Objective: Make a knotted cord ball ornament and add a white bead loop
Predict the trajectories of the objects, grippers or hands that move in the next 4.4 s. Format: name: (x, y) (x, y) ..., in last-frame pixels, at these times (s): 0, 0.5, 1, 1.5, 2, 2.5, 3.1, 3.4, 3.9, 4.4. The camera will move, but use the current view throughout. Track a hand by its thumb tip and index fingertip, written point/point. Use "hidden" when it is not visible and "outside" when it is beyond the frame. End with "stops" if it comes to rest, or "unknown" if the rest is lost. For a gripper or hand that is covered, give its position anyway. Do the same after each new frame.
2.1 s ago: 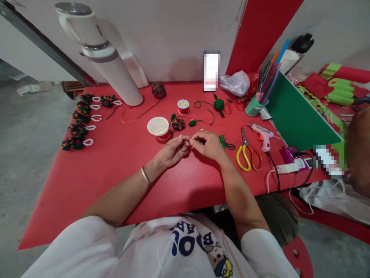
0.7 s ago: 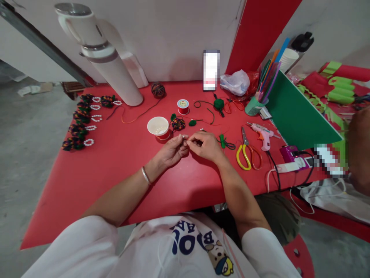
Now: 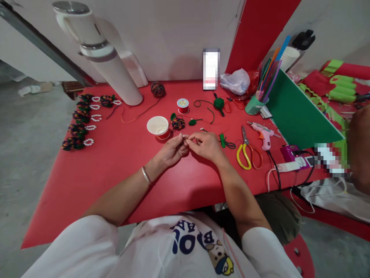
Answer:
thin red thread with white beads: (186, 139) (188, 139) (188, 139) (192, 141) (191, 140) (195, 138) (192, 136) (189, 135) stops
left hand: (183, 132)/(187, 139) (188, 137)/(188, 145) (187, 137)/(188, 146) (189, 141)/(189, 141) (191, 139)/(191, 142) (193, 142)/(192, 139) (188, 138)/(187, 138) stops
right hand: (187, 141)/(188, 143) (189, 141)/(189, 143) (189, 141)/(187, 141) (198, 144)/(195, 144) (194, 140)/(191, 143) (197, 134)/(197, 137) (191, 133)/(192, 137) (188, 134)/(190, 137) stops

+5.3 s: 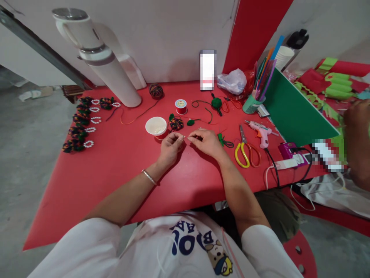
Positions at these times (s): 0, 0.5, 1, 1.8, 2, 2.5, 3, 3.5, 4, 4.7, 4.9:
thin red thread with white beads: (187, 137) (190, 138) (187, 136) (188, 137) (188, 137) (188, 138) (204, 135) (212, 137) (207, 134) (202, 132) (202, 132)
left hand: (185, 136)/(182, 140) (185, 138)/(186, 139) (183, 132)/(182, 135) (184, 135)/(184, 136) (185, 136)/(185, 136) (189, 137)/(184, 142) (203, 133)/(201, 137) (212, 150)/(210, 145) (206, 137)/(202, 137) (200, 133)/(195, 132) (199, 133)/(195, 129)
right hand: (188, 138)/(186, 140) (192, 137)/(191, 140) (189, 138)/(187, 140) (189, 138)/(189, 142) (189, 138)/(189, 141) (190, 139)/(186, 140) (208, 134)/(200, 124) (211, 129)/(209, 131) (210, 134)/(208, 137) (206, 133)/(204, 135) (206, 132)/(204, 134)

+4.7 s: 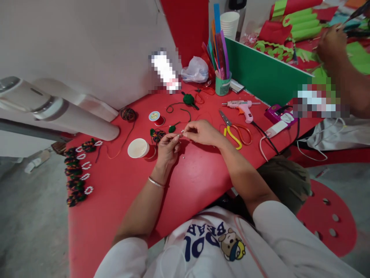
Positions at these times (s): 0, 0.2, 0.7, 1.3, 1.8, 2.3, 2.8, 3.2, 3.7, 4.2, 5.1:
thin red thread with white beads: (182, 134) (181, 135) (179, 136) (179, 136) (180, 137) (180, 137) (181, 137) (184, 136) (190, 135) (189, 134) (193, 131)
left hand: (179, 137)/(176, 137) (179, 137)/(175, 134) (176, 138)/(174, 136) (178, 139)/(175, 136) (178, 139)/(175, 136) (180, 139)/(177, 137) (180, 136)/(179, 142) (182, 136)/(180, 141) (193, 151)/(187, 145) (188, 150)/(187, 150) (209, 143)/(211, 141)
right hand: (185, 134)/(185, 137) (185, 134)/(184, 136) (183, 135)/(181, 137) (182, 135)/(182, 138) (184, 136)/(182, 139) (182, 137)/(181, 140) (183, 139)/(179, 138) (188, 139)/(186, 141) (194, 137)/(191, 141) (190, 137)/(190, 139) (192, 125)/(192, 127)

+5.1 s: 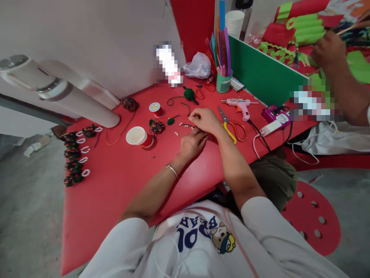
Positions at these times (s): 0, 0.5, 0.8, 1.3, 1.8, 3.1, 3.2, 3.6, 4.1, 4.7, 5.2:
thin red thread with white beads: (190, 124) (185, 125) (180, 127) stops
left hand: (206, 137)/(208, 135) (182, 126)/(183, 128) (175, 124)/(176, 125) (177, 126)/(176, 125) (178, 126)/(175, 124) (178, 127)/(174, 125) (177, 128)/(174, 125) (177, 128)/(173, 124) (176, 127)/(172, 124) (177, 127)/(173, 124) (178, 127)/(175, 129)
right hand: (190, 118)/(189, 120) (183, 120)/(185, 123) (180, 124)/(183, 126) (182, 123)/(184, 126) (183, 124)/(184, 127) (182, 126)/(184, 129) (182, 126)/(184, 129) (182, 125)/(185, 128) (180, 124)/(183, 127) (181, 125)/(183, 128) (178, 126)/(179, 128)

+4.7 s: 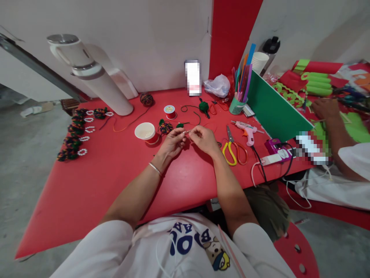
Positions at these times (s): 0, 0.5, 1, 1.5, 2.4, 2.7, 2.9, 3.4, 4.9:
thin red thread with white beads: (188, 132) (187, 134) (191, 135) (202, 140) (205, 139) (205, 138) (205, 139) (199, 133) (197, 134)
left hand: (186, 134)/(182, 130) (187, 135)/(183, 136) (192, 138)/(187, 141) (202, 139)/(199, 138) (204, 143)/(204, 142) (203, 143)/(204, 143) (203, 143)/(204, 144) (196, 130)/(197, 132) (194, 129)/(195, 132)
right hand: (190, 134)/(191, 137) (188, 134)/(188, 136) (195, 138)/(190, 138) (205, 137)/(195, 131) (206, 128)/(206, 130) (205, 129)/(206, 132) (205, 129)/(206, 132) (200, 131)/(201, 133) (198, 133)/(198, 136)

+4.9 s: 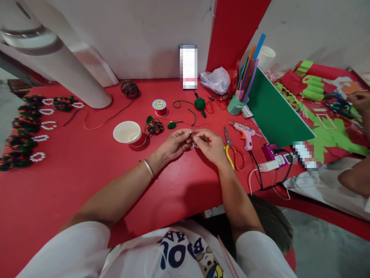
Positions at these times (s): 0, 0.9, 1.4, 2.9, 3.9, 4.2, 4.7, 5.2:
left hand: (191, 133)/(191, 135) (192, 134)/(193, 136) (194, 137)/(191, 139) (196, 148)/(196, 146) (190, 133)/(188, 136) (190, 133)/(188, 137) (190, 136)/(189, 139) (192, 139)/(187, 142)
right hand: (195, 137)/(194, 140) (195, 137)/(195, 141) (196, 140)/(193, 138) (201, 132)/(202, 138) (192, 136)/(192, 140) (192, 137)/(191, 140) (192, 136)/(191, 139) (194, 142)/(191, 141)

